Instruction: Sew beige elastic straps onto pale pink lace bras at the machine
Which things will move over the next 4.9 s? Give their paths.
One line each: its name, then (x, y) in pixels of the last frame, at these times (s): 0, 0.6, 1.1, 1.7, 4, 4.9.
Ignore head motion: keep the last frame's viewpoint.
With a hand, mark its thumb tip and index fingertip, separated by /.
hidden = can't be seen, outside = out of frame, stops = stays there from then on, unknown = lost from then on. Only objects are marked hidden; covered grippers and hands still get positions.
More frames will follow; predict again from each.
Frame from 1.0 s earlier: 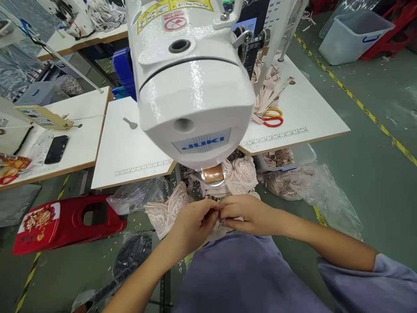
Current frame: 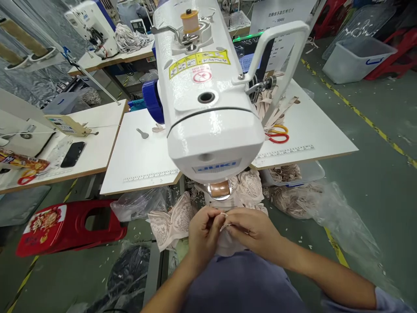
pale pink lace bra: (228, 241) (235, 235) (233, 234) (232, 227) (245, 210) (231, 203)
beige elastic strap: (225, 218) (229, 215) (229, 215) (235, 205) hidden hidden
left hand: (222, 215)/(224, 219) (223, 222)/(228, 220) (224, 217)/(227, 219) (222, 204)/(223, 210) (212, 196)/(219, 189) (208, 197)/(205, 193)
right hand: (229, 225)/(227, 233) (230, 208)/(227, 213) (230, 216)/(229, 224) (227, 202)/(226, 207) unknown

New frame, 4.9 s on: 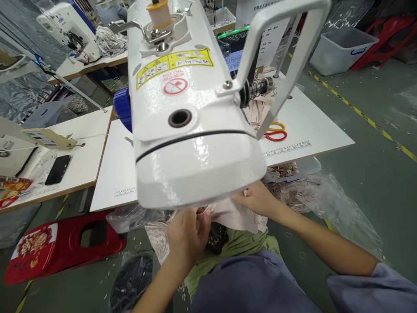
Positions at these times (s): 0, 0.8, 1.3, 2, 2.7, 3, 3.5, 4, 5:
pale pink lace bra: (229, 215) (200, 264) (218, 248) (228, 248) (230, 245) (223, 248) (220, 251) (214, 250) (230, 244)
red and yellow scissors: (274, 132) hidden hidden hidden (285, 163) (248, 248) (224, 246) (219, 249) (263, 165)
beige elastic strap: hidden (184, 218) (201, 227) (214, 220) (209, 231) (209, 233) (206, 227) (202, 225) (201, 225)
left hand: (204, 211)/(201, 205) (181, 238)/(179, 254) (197, 223)/(203, 223) (208, 220)/(211, 227) (204, 222)/(209, 226) (202, 221)/(209, 225) (204, 224)/(209, 231) (203, 221)/(207, 227) (194, 221)/(200, 216)
right hand: (228, 191)/(222, 180) (193, 221)/(195, 223) (211, 232)/(208, 230) (214, 225)/(208, 227) (282, 162)/(281, 157) (263, 242)/(254, 229) (242, 236)/(232, 227) (237, 243)/(227, 228) (261, 159)/(261, 157)

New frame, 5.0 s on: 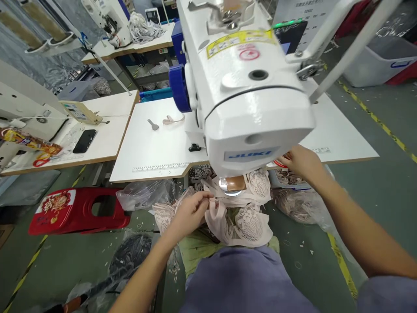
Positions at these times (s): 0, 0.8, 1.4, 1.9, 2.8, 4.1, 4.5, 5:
pale pink lace bra: (240, 225) (256, 219) (257, 199) (257, 199) (253, 199) (248, 229) (246, 231) (253, 243)
red and yellow scissors: (280, 162) hidden hidden hidden hidden hidden hidden (295, 145)
beige elastic strap: (214, 205) (253, 183) hidden hidden hidden (256, 203) (270, 238) hidden
left hand: (208, 200)/(213, 198) (240, 196)/(240, 207) (231, 187)/(230, 183) (230, 188)/(230, 183) (227, 188)/(230, 187) (238, 219)/(234, 203) (228, 217)/(230, 223) unknown
right hand: (279, 157)/(279, 155) (250, 185)/(250, 188) (238, 163)/(244, 166) (240, 163)/(242, 165) (240, 166)/(238, 169) (253, 207)/(250, 210) (254, 243)/(247, 245) unknown

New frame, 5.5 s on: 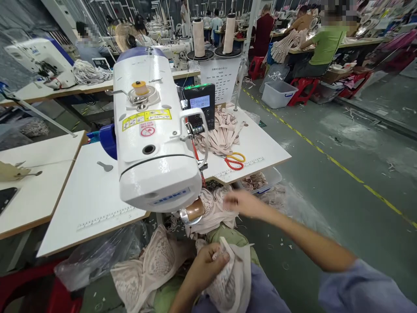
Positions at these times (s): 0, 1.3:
pale pink lace bra: (229, 278) (217, 249)
left hand: (234, 253)/(230, 265) (202, 241)/(203, 246)
right hand: (222, 191)/(221, 184) (203, 223)/(200, 227)

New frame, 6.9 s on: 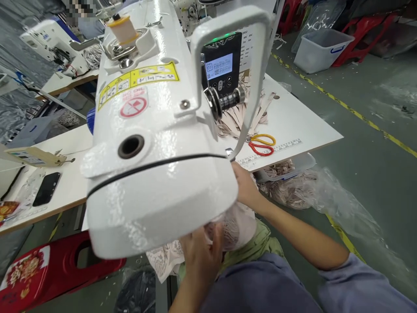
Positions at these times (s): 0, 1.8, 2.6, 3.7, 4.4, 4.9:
pale pink lace bra: (231, 226) (227, 269) (220, 251) (210, 246) (193, 251) (195, 246)
beige elastic strap: hidden hidden (265, 223) (212, 223) (216, 234) (210, 238)
left hand: (216, 223)/(203, 206) (174, 233)/(177, 251) (122, 239)/(130, 249) (213, 241)/(228, 241) (205, 253)/(209, 252) (207, 244)/(210, 236)
right hand: (219, 173)/(215, 172) (246, 257)/(243, 253) (253, 225)/(263, 217) (214, 234)/(220, 233) (227, 236)/(228, 238) (214, 243)/(209, 246)

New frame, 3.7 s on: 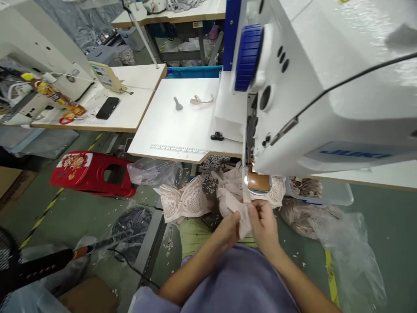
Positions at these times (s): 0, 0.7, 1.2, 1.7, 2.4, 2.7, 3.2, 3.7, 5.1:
pale pink lace bra: (237, 211) (227, 207) (230, 204) (233, 205) (235, 205) (239, 203) (244, 204) (246, 205) (243, 186)
beige elastic strap: (246, 195) (252, 205) (246, 205) (249, 211) (254, 214) (259, 213) (267, 215) (269, 213) (286, 187)
left hand: (247, 208)/(254, 216) (242, 212)/(238, 215) (244, 207)/(242, 204) (245, 214)/(245, 220) (250, 216)/(246, 220) (252, 216)/(243, 222) (256, 219)/(249, 223) (261, 212)/(250, 211) (253, 202)/(268, 185)
right hand: (248, 204)/(249, 207) (261, 211)/(260, 214) (249, 210)/(243, 210) (252, 213)/(250, 218) (252, 218)/(251, 221) (262, 216)/(256, 212) (262, 219)/(256, 214) unknown

